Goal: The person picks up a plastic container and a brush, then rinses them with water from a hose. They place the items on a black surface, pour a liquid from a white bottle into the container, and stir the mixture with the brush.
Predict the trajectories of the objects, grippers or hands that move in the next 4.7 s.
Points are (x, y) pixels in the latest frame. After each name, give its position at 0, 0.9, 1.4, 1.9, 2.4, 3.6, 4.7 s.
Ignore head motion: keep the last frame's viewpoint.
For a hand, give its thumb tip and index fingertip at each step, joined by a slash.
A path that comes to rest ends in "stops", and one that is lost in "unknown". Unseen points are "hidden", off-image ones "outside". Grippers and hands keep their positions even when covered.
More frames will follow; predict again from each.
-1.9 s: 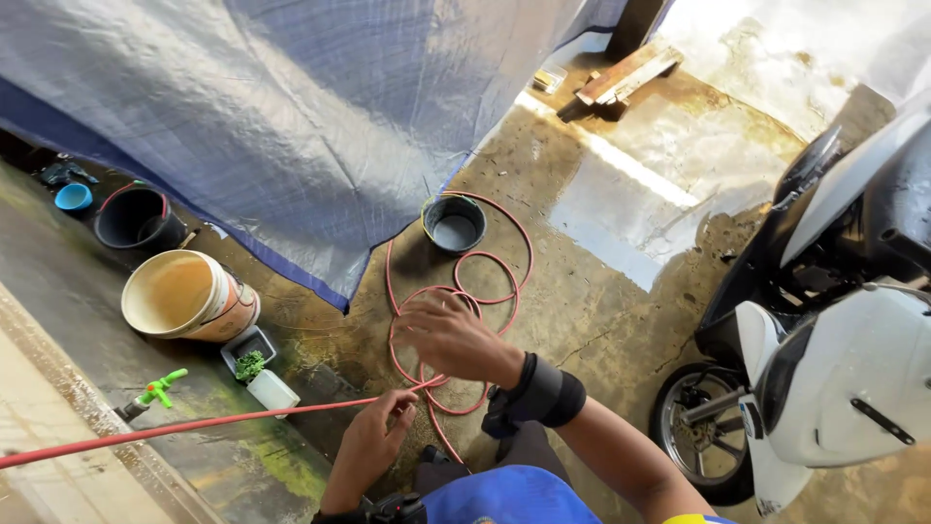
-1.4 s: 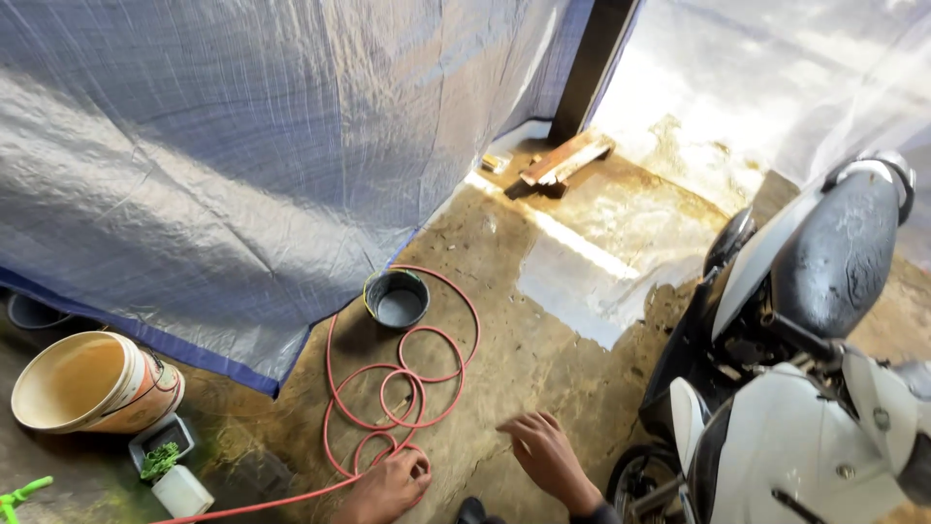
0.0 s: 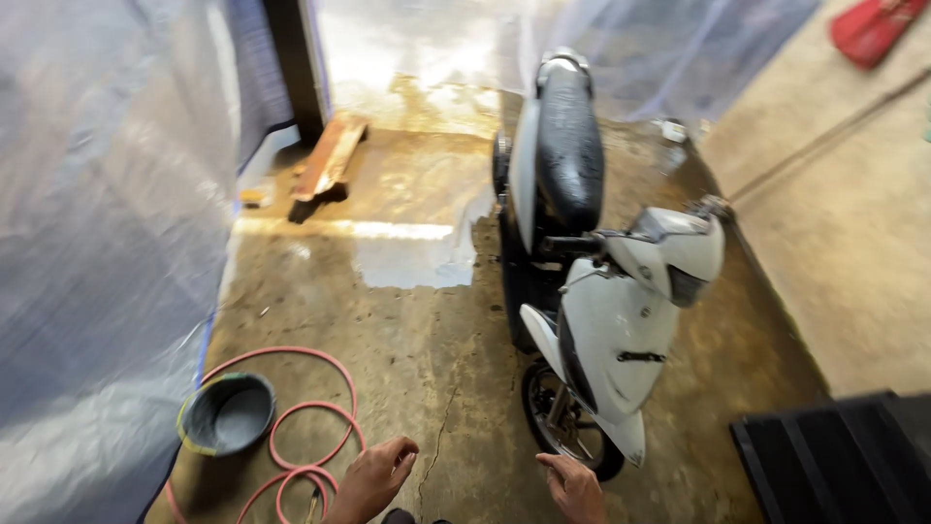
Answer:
left hand: (414, 456)/(412, 451) (466, 500)/(461, 484) (497, 503)/(489, 489) (591, 445)/(591, 403) (669, 360)/(669, 313) (621, 408)/(586, 398) (383, 522)/outside
right hand: (552, 470)/(543, 456) outside outside unknown

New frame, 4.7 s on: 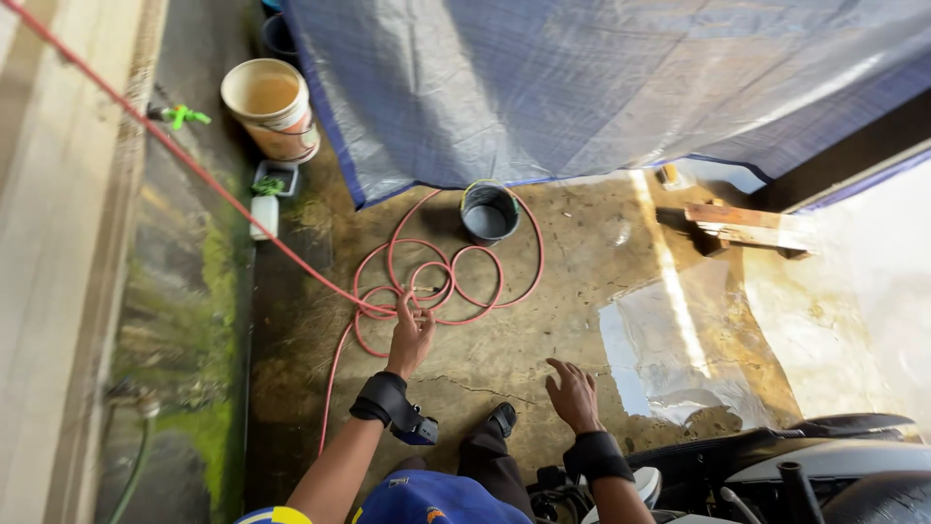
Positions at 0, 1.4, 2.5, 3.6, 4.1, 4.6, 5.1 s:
small wooden bench: (749, 229) (749, 229) (749, 229) (703, 233) (699, 238) (717, 237) (699, 243)
clear plastic container: (672, 175) (672, 175) (672, 175) (663, 187) (676, 194) (689, 183) (703, 194)
yellow-brown sponge: (668, 173) (668, 173) (668, 173) hidden (674, 186) (687, 173) (704, 183)
left hand: (431, 318)/(411, 290) (674, 173)/(674, 172) (713, 195)/(706, 189) (658, 195)/(648, 190) (658, 196)/(654, 192) (667, 177)/(666, 176) (684, 181)/(685, 181)
right hand: (552, 376)/(556, 357) (718, 245)/(716, 242) (756, 200)/(753, 201) (692, 224)/(694, 234) (687, 232)/(688, 239) (689, 238)/(688, 250) (655, 253)/(651, 258)

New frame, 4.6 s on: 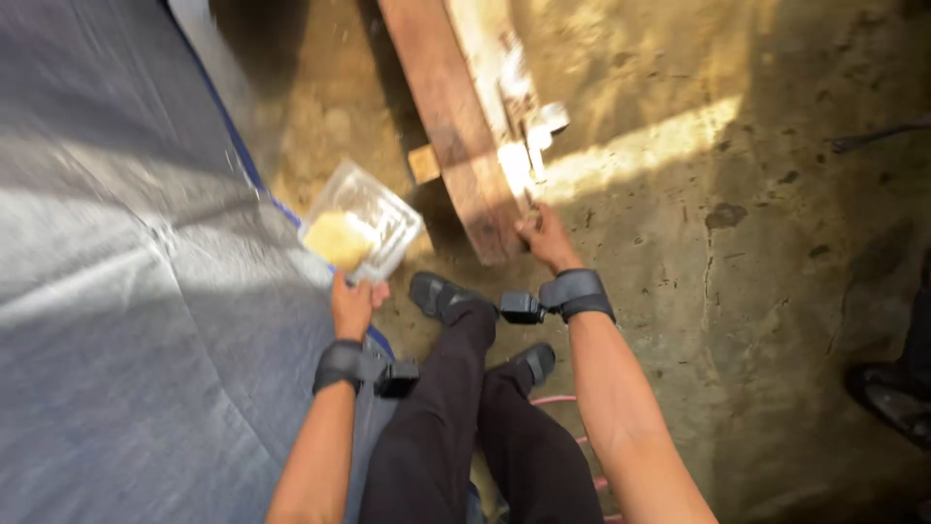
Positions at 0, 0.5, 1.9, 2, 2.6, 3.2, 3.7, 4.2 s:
small wooden bench: (468, 109) (517, 187) (714, 410) (709, 416) (710, 450) (720, 465) stops
clear plastic container: (361, 224) (424, 252) (795, 438) (789, 453) (789, 502) (796, 500) outside outside
yellow-brown sponge: (337, 239) (401, 261) (791, 440) (786, 455) (785, 507) (798, 502) (820, 522) outside
left hand: (368, 279)/(352, 265) (422, 318)/(399, 289) (764, 473)/(763, 452) (766, 486)/(763, 465) outside outside/(782, 515) outside outside
right hand: (517, 223)/(531, 201) (590, 322)/(592, 316) (775, 487)/(773, 480) (772, 495)/(769, 488) outside/(759, 522) outside outside outside

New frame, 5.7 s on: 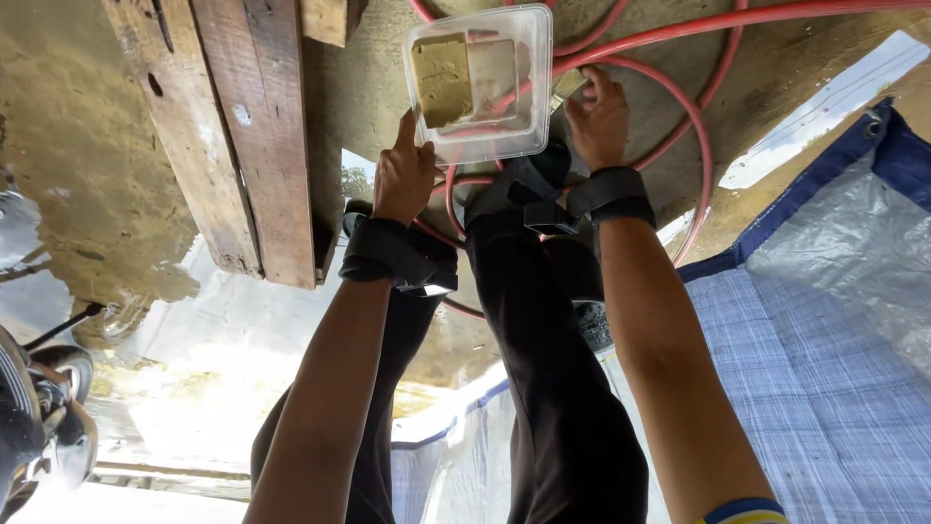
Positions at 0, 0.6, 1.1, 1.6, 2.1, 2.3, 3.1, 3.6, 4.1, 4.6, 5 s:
clear plastic container: (479, 84) (462, 87) (435, 106) (417, 123) (433, 131) (448, 134) (751, 186) outside outside outside outside
yellow-brown sponge: (442, 80) (428, 85) (402, 99) (384, 116) (399, 125) (406, 124) (718, 127) outside outside outside outside
small paintbrush: (564, 90) (564, 90) (564, 90) (546, 114) (571, 103) (613, 94) (774, 165) (902, 233) outside outside outside
left hand: (430, 147)/(413, 107) (418, 151)/(399, 115) (391, 163)/(372, 126) (373, 172)/(355, 137) (387, 189)/(369, 153) (391, 200)/(372, 154) (600, 234)/(631, 148) (872, 216)/outside outside outside outside
right hand: (569, 100)/(587, 66) (555, 101)/(583, 62) (543, 102)/(564, 70) (532, 93)/(569, 59) (565, 97)/(580, 94) (616, 92)/(633, 83) (915, 162)/(898, 140) outside outside outside outside

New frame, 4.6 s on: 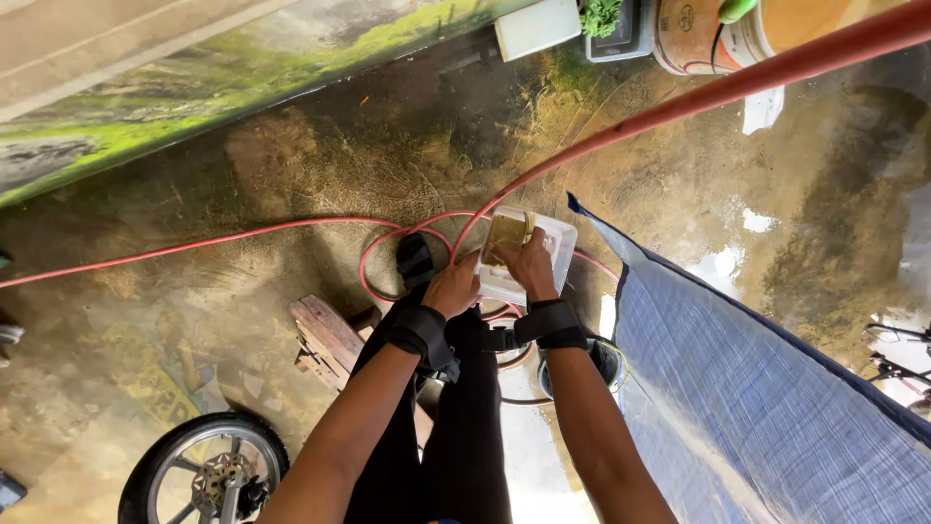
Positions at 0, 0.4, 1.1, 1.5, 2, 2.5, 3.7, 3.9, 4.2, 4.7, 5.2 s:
clear plastic container: (527, 255) (534, 246) (579, 216) (568, 189) (550, 191) (511, 203) (635, 101) (628, 81) (622, 65) (634, 46) (646, 79)
yellow-brown sponge: (505, 237) (512, 227) (551, 197) (581, 170) (587, 152) (548, 158) (646, 82) (639, 60) (631, 36) (642, 21) (644, 53)
small paintbrush: (527, 233) (533, 222) (574, 191) (603, 179) (617, 166) (574, 181) (744, 50) (764, 7) outside (731, 46) (699, 79)
left hand: (478, 280)/(482, 246) (479, 269)/(484, 248) (525, 250)/(530, 214) (525, 224)/(528, 197) (517, 231)/(513, 214) (484, 247)/(482, 227) (574, 142)/(576, 106) (566, 128)/(567, 89) (561, 109)/(559, 62) (570, 105)/(566, 65) (578, 124)/(581, 81)
right hand: (493, 250)/(532, 236) (498, 240)/(534, 227) (541, 212)/(582, 182) (586, 171)/(600, 161) (591, 157)/(599, 155) (549, 164)/(561, 162) (736, 29)/(762, 8) outside outside (754, 23)/outside (622, 80)/(679, 33)

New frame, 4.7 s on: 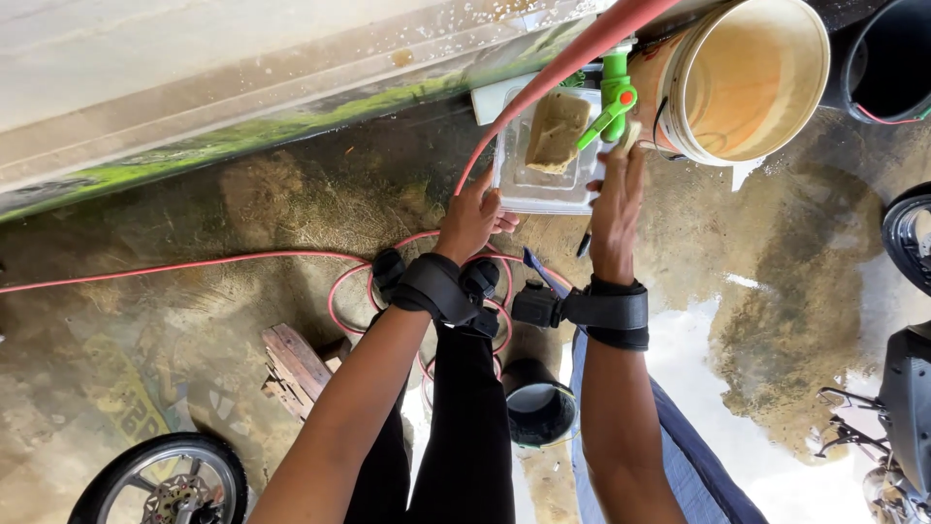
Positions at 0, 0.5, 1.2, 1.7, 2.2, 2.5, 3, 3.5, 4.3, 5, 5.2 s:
clear plastic container: (551, 151) (562, 177) (535, 174) (530, 186) (526, 198) (524, 196) (517, 204) (539, 185) (607, 142) (585, 141) (553, 159)
yellow-brown sponge: (557, 132) (565, 154) (571, 133) (572, 139) (587, 135) (577, 142) hidden hidden hidden hidden hidden
small paintbrush: (614, 167) (597, 186) (577, 207) (576, 205) (579, 207) (577, 211) (624, 159) (621, 189) (654, 196) (625, 191) (599, 197)
left hand: (498, 193)/(498, 159) (505, 209)/(510, 173) (489, 205)/(488, 173) (481, 219)/(484, 189) (480, 228)/(481, 197) (479, 226)/(478, 194) (472, 233)/(471, 204) (500, 210)/(492, 179) (542, 174)/(542, 146) (539, 181)/(533, 137) (540, 182)/(521, 159)
right hand: (622, 157)/(633, 126) (547, 174)/(594, 140) (568, 134)/(591, 118) (572, 136)/(587, 121) (577, 126)/(582, 130) (561, 138)/(590, 125) (604, 130)/(643, 117) (616, 189)/(658, 154) (631, 192)/(639, 199) (605, 190)/(615, 187) (584, 210)/(592, 200)

